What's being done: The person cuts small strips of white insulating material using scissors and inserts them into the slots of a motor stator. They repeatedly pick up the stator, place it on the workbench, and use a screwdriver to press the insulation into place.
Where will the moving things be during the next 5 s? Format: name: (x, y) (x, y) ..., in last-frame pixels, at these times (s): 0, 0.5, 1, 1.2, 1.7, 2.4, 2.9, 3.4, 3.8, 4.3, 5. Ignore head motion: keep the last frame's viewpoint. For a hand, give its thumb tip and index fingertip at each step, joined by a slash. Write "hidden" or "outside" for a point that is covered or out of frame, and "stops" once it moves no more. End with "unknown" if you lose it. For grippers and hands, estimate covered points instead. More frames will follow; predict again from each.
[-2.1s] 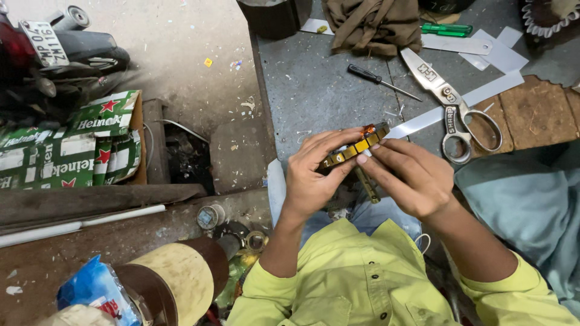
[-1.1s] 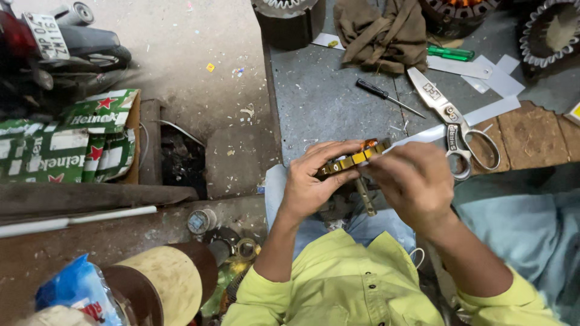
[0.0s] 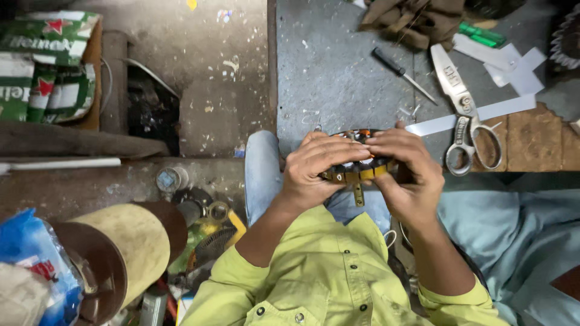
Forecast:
round stator with copper coils and shaft: (361, 160) (361, 115) (370, 119) (371, 119) (362, 119) (367, 117) (366, 110) (344, 77) stops
black-handled screwdriver: (402, 74) (399, 65) (515, 107) (477, 117) (446, 108) (472, 121) (442, 138) (405, 72) stops
left hand: (365, 175)/(360, 148) (362, 131)/(345, 79) (368, 136)/(373, 102) (373, 142)/(376, 102) (372, 132)/(373, 102) (371, 127)/(373, 103) (370, 117)/(365, 90) (347, 54)/(332, 30) (310, 76)/(268, 40) (332, 136)/(318, 118) (371, 175)/(380, 140)
right hand: (371, 164)/(376, 144) (413, 84)/(418, 76) (467, 111)/(496, 97) (448, 119)/(483, 106) (410, 113)/(440, 108) (447, 110)/(472, 117) (416, 116)/(423, 113) (473, 91)/(514, 52) outside (354, 236)/(334, 246) (459, 161)/(478, 117)

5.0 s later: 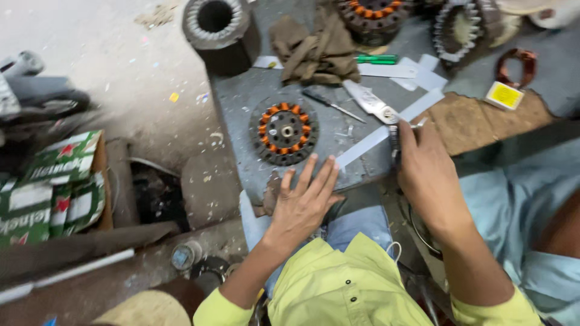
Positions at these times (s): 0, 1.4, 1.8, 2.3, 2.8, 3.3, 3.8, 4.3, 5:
round stator with copper coils and shaft: (285, 132) (285, 132) (285, 132) (285, 132) (285, 132) (285, 132) (284, 126) (307, 158) (312, 162)
large silver scissors: (387, 115) (363, 205) (364, 207) (388, 127) (383, 112) stops
long white insulation strip: (384, 131) (375, 133) (373, 109) stops
small white insulation piece: hidden hidden (326, 162) (349, 167) (370, 171) (391, 175) (393, 156) (319, 168) (321, 171)
left hand: (339, 197)/(334, 165) (332, 168)/(325, 151) (326, 169)/(321, 155) outside/(417, 317) (369, 241)/(362, 202) (287, 152)/(278, 173) (261, 108)/(261, 98) (292, 176)/(293, 150) (295, 181)/(297, 156)
right hand: (409, 161)/(405, 120) (366, 249)/(365, 200) (367, 244)/(368, 199) (397, 160)/(408, 119) (404, 173)/(399, 157) (400, 169)/(397, 166) (395, 160)/(401, 144) (327, 178)/(322, 172) (336, 169)/(328, 167)

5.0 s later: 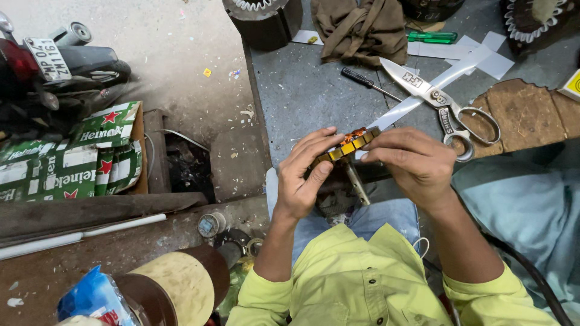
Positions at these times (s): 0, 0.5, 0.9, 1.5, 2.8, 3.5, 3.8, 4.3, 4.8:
round stator with copper coils and shaft: (352, 145) (352, 149) (352, 150) (350, 153) (354, 181) (347, 166) (329, 136) (324, 144) (311, 115)
left hand: (333, 163)/(336, 137) (349, 161)/(344, 139) (346, 161)/(343, 138) (348, 165)/(344, 139) (349, 193)/(342, 165) (349, 177)/(328, 142) (324, 152)/(315, 119) (324, 153)/(320, 132) (300, 95)/(287, 78)
right hand: (377, 154)/(369, 151) (366, 165)/(358, 157) (362, 164)/(354, 157) (370, 174)/(353, 154) (362, 184)/(367, 167) (347, 167)/(359, 140) (349, 132)/(352, 129) (345, 147)/(338, 142) (443, 117)/(436, 94)

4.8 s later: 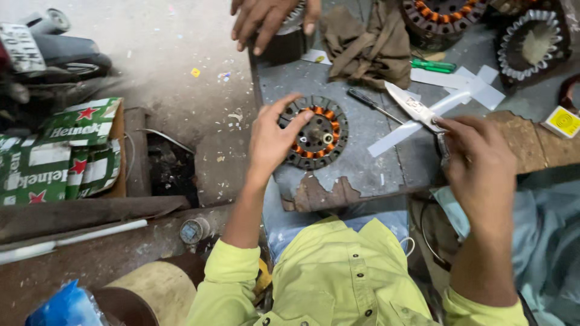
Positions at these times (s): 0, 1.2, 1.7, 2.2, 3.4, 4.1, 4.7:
large silver scissors: (432, 120) hidden (507, 200) (458, 224) (403, 218) (444, 137) (442, 123)
long white insulation strip: (424, 119) (419, 138) (434, 162) (444, 120) (423, 126) stops
small white insulation piece: hidden hidden hidden hidden (380, 165) (363, 180) (354, 181)
left hand: (305, 113)/(292, 95) (375, 200)/(379, 187) (371, 216)/(380, 197) (385, 164)/(381, 151) (383, 170)/(378, 152) (356, 186)/(359, 175) (348, 189)/(345, 175)
right hand: (442, 145)/(437, 123) (473, 178)/(514, 155) (473, 205)/(513, 185) (433, 258)/(456, 219) (394, 263)/(398, 219) (440, 177)/(466, 130) (365, 186)/(365, 174)

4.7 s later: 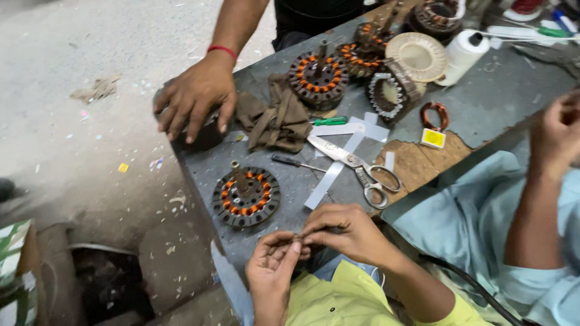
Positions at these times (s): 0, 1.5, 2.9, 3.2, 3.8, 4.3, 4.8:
round stator with copper coils and shaft: (246, 196) (277, 242) (287, 242) (288, 242) (288, 242) (288, 249) (299, 255)
left hand: (296, 247)/(290, 234) (269, 260)/(264, 233) (286, 251)/(277, 236) (287, 254)/(279, 237) (285, 258)/(277, 232) (295, 272)/(273, 236) (300, 282)/(286, 250)
right hand: (308, 242)/(304, 231) (302, 252)/(299, 247) (297, 249)/(295, 244) (298, 252)/(290, 246) (305, 258)/(285, 243) (290, 253)/(291, 221) (302, 253)/(305, 240)

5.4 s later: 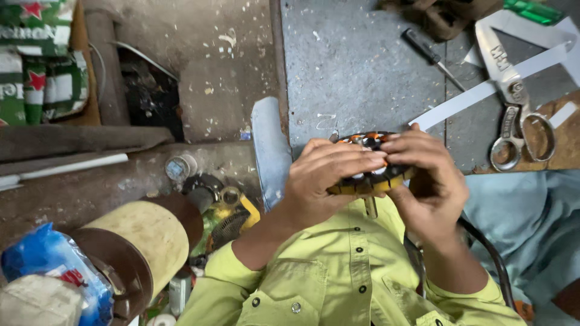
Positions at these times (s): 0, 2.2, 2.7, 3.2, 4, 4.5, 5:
round stator with copper coils and shaft: (370, 167) (354, 88) stops

